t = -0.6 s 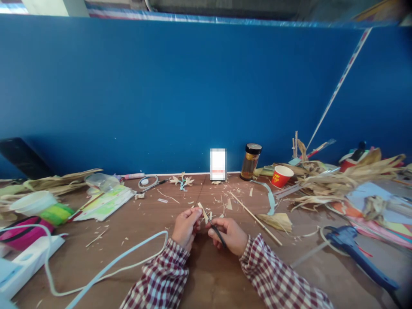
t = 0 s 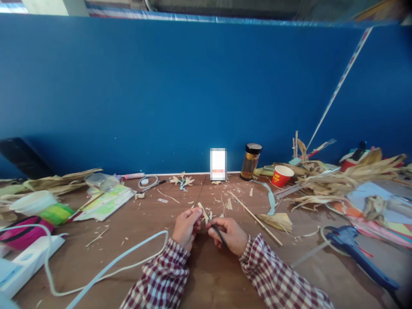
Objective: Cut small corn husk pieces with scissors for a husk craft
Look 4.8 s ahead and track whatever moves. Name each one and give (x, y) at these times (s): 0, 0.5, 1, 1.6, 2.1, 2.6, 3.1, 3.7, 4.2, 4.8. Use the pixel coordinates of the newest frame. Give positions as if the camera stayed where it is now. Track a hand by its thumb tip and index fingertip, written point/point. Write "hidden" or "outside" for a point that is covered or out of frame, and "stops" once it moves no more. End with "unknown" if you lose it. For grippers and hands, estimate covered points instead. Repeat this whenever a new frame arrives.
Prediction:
black-handled scissors: (214, 227) (214, 227) (221, 221) (235, 204) (230, 207) (239, 202) (245, 201) (240, 195) (236, 198) (236, 198)
small corn husk strip: (203, 209) (202, 210) (201, 208) (191, 209) (192, 209) (190, 209) (195, 212) (212, 220) (215, 218) (233, 232)
left hand: (204, 208)/(202, 213) (204, 208)/(202, 213) (201, 207)/(200, 209) (189, 210)/(191, 206) (195, 215)/(195, 211) (188, 214)/(186, 216) (189, 215)/(189, 217) (212, 225)/(215, 226) (208, 221)/(213, 220) (223, 236)/(229, 235)
right hand: (208, 230)/(207, 230) (208, 230)/(207, 231) (213, 221)/(212, 217) (231, 214)/(235, 203) (233, 210)/(236, 195) (240, 201)/(239, 197) (248, 197)/(246, 194) (240, 198)/(235, 201) (225, 211)/(222, 207) (218, 207)/(215, 203)

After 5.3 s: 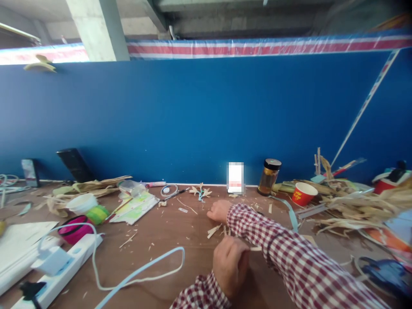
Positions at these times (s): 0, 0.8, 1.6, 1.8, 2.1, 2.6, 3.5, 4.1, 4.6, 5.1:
small corn husk strip: (254, 249) (253, 248) (252, 245) (251, 243) (249, 241) (245, 240) hidden hidden hidden (246, 241)
left hand: (243, 251)/(250, 252) (245, 252)/(252, 250) (243, 251)/(248, 250) (242, 250)/(247, 248) (242, 250)/(246, 247) (239, 248)/(244, 242) (238, 245)/(242, 240) (238, 245)/(242, 240) (238, 247)/(242, 239) (240, 250)/(244, 247)
right hand: (213, 214)/(212, 216) (210, 216)/(210, 218) (217, 214)/(213, 214) (216, 212)/(212, 212) (210, 211)/(210, 212) (210, 211)/(211, 213) (209, 209)/(210, 212) (205, 211)/(206, 214) (215, 210)/(213, 211) (219, 208)/(216, 208)

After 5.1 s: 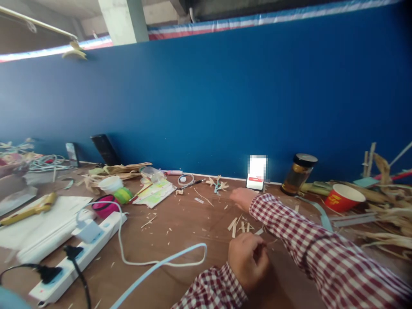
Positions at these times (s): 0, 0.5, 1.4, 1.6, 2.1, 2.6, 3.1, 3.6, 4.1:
small corn husk strip: (270, 242) (267, 241) hidden hidden (267, 242) (259, 234) (248, 221) (244, 217) (250, 221)
left hand: (262, 250)/(268, 248) (260, 250)/(266, 247) (255, 240)/(259, 236) (256, 241)/(261, 238) (262, 250)/(268, 247) (254, 235)/(259, 235) (250, 225)/(249, 224) (249, 222)/(246, 220) (253, 227)/(248, 224)
right hand: (237, 202)/(234, 201) (229, 204)/(227, 205) (222, 205)/(221, 208) (225, 209)/(222, 208) (230, 197)/(229, 198) (253, 195)/(249, 197) (260, 195)/(254, 197) (257, 225)/(250, 224) (256, 226)/(252, 223)

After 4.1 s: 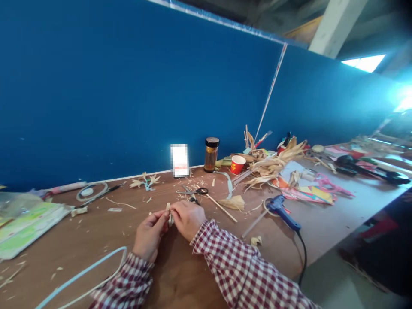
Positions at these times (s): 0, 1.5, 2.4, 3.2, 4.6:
long thin wooden stick: (221, 208) (221, 208) (221, 208) (209, 175) (164, 212)
right hand: (173, 212)/(171, 209) (173, 211)/(168, 208) (207, 189)/(209, 188) (211, 175)/(212, 175) (171, 212)/(163, 209)

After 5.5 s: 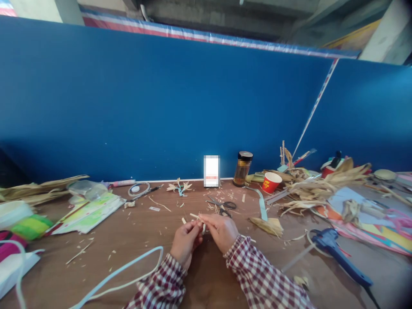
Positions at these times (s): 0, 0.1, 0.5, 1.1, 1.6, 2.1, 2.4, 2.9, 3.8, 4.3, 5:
long thin wooden stick: (200, 219) (200, 218) (208, 210) (202, 217) (206, 212) (199, 219) (202, 215) (206, 214) (199, 222) (200, 222) (218, 203)
right hand: (206, 221)/(198, 214) (207, 220)/(199, 214) (215, 213)/(208, 207) (206, 219)/(199, 216) (213, 212)/(210, 199) (205, 219)/(199, 223) (211, 212)/(207, 217) (211, 215)/(205, 214) (204, 222)/(201, 216) (205, 222)/(199, 220) (221, 205)/(216, 198)

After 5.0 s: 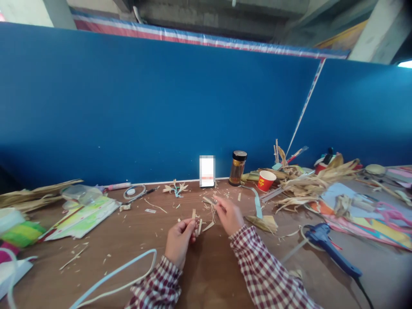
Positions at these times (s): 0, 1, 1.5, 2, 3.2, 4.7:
small corn husk strip: (194, 215) (195, 220) (185, 212) (182, 219) (178, 224) (195, 221)
long thin wooden stick: (212, 203) (195, 220) (210, 206) (208, 210) (208, 209) (195, 223)
left hand: (196, 221)/(198, 222) (200, 225)/(199, 234) (184, 221)/(187, 219) (182, 220)/(186, 216) (179, 225)/(176, 226) (198, 226)/(199, 230)
right hand: (215, 205)/(211, 198) (201, 219)/(195, 219) (217, 207)/(214, 207) (213, 211)/(210, 210) (213, 211)/(210, 211) (200, 222)/(197, 216)

